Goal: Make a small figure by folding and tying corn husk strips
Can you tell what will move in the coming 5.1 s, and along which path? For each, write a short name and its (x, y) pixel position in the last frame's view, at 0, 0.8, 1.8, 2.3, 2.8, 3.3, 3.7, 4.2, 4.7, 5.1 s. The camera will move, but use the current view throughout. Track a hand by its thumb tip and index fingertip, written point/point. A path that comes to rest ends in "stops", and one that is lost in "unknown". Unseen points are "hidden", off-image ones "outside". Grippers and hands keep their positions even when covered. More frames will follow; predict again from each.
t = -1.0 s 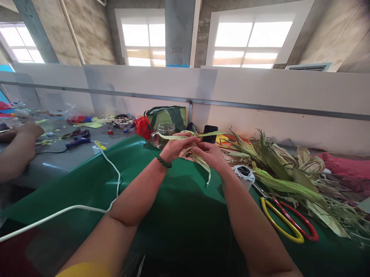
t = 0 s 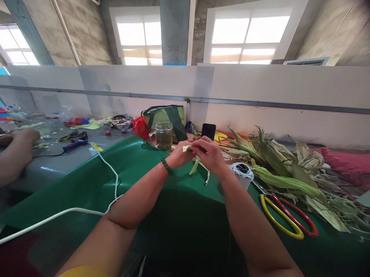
pale green corn husk figure: (194, 152) (192, 145) (195, 146) (192, 147) (192, 147) (193, 146) (191, 144) (189, 144) (190, 148) (188, 152)
left hand: (195, 154)/(192, 154) (197, 140)/(199, 147) (199, 141)/(199, 146) (198, 144)/(195, 148) (199, 147)/(193, 152) (199, 147)/(194, 149) (196, 138)/(197, 138) (196, 138)/(196, 137) (199, 150)/(195, 152) (193, 154)/(186, 156)
right hand: (190, 146)/(187, 148) (201, 136)/(200, 144) (199, 137)/(200, 148) (200, 147)/(202, 153) (200, 147)/(201, 150) (199, 145)/(200, 148) (194, 142)/(196, 150) (188, 152)/(190, 159) (192, 145)/(190, 142) (190, 149)/(186, 150)

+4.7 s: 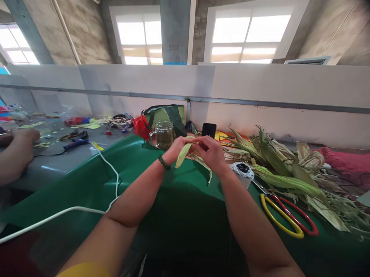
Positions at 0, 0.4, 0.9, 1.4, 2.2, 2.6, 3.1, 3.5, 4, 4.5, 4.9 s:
pale green corn husk figure: (190, 148) (188, 152) (194, 148) (193, 146) (195, 148) (194, 148) (194, 150) (198, 151) (195, 152) (191, 148) (189, 150)
left hand: (199, 150)/(195, 152) (193, 153)/(186, 155) (197, 135)/(199, 149) (199, 149)/(196, 150) (202, 152)/(198, 155) (201, 144)/(198, 149) (199, 151)/(202, 146) (202, 157)/(208, 139) (203, 153)/(205, 153) (198, 141)/(197, 145) (199, 148)/(193, 150)
right hand: (192, 144)/(191, 141) (190, 148)/(186, 150) (205, 133)/(205, 145) (196, 148)/(199, 154) (198, 142)/(196, 145) (198, 146)/(201, 151) (203, 137)/(197, 145) (201, 143)/(199, 145) (196, 142)/(196, 144) (195, 147)/(195, 149) (200, 145)/(201, 150)

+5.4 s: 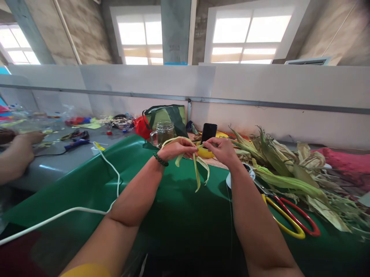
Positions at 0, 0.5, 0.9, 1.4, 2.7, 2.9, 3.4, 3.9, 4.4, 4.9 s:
pale green corn husk figure: (193, 150) (193, 146) (190, 138) (190, 142) (190, 142) (194, 142) (197, 145) (195, 141) (195, 144) (196, 145)
left hand: (201, 150)/(198, 153) (192, 141)/(194, 140) (182, 130)/(185, 130) (199, 144)/(197, 143) (200, 143)/(197, 144) (199, 139)/(197, 139) (203, 149)/(200, 148) (195, 141)/(195, 138) (197, 146)/(196, 144) (203, 150)/(198, 151)
right hand: (202, 143)/(202, 147) (187, 144)/(192, 156) (194, 140)/(194, 143) (196, 142)/(194, 144) (183, 151)/(183, 154) (194, 145)/(193, 147) (201, 140)/(204, 141) (199, 146)/(199, 142) (194, 145)/(196, 150) unknown

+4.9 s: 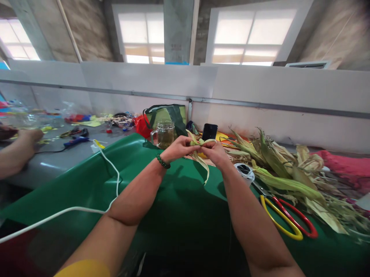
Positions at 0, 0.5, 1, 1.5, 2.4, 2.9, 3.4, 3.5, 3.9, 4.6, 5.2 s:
left hand: (203, 150)/(198, 151) (201, 145)/(197, 146) (200, 149)/(198, 149) (198, 147)/(196, 148) (191, 150)/(190, 145) (188, 150)/(194, 140) (193, 147)/(191, 122) (196, 146)/(193, 122) (196, 146)/(194, 122) (198, 148)/(194, 121) (198, 148)/(197, 123)

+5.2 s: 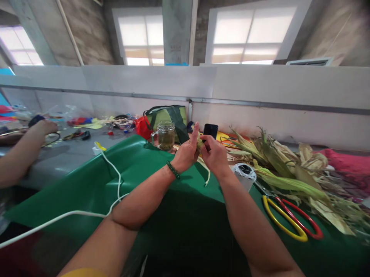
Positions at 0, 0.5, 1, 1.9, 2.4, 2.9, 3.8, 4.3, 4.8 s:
pale green corn husk figure: (199, 145) (202, 153) (200, 153) (194, 144) (195, 142) (194, 142) (205, 148) (204, 152) (207, 160)
left hand: (198, 148)/(197, 123) (200, 148)/(200, 126) (205, 159)/(202, 161) (198, 145)/(199, 141) (197, 139)/(195, 138) (193, 134)/(191, 134) (207, 148)/(208, 150) (209, 152)/(207, 153) (215, 169)/(216, 167)
right hand: (203, 145)/(198, 139) (200, 144)/(200, 145) (200, 141)/(198, 143) (214, 132)/(215, 133) (191, 148)/(192, 154) (196, 156)/(203, 161) (212, 146)/(209, 146) (214, 145)/(211, 149) (217, 143)/(219, 148)

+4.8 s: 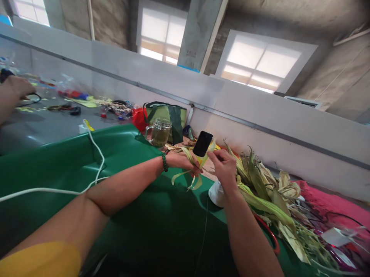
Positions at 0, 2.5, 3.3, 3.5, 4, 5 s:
pale green corn husk figure: (195, 165) (196, 163) (188, 158) (185, 157) (189, 157) (186, 160)
right hand: (208, 150)/(209, 156) (195, 163)/(194, 158) (201, 174)/(202, 165) (189, 159)/(188, 164) (190, 155)/(193, 158) (189, 158)/(188, 163)

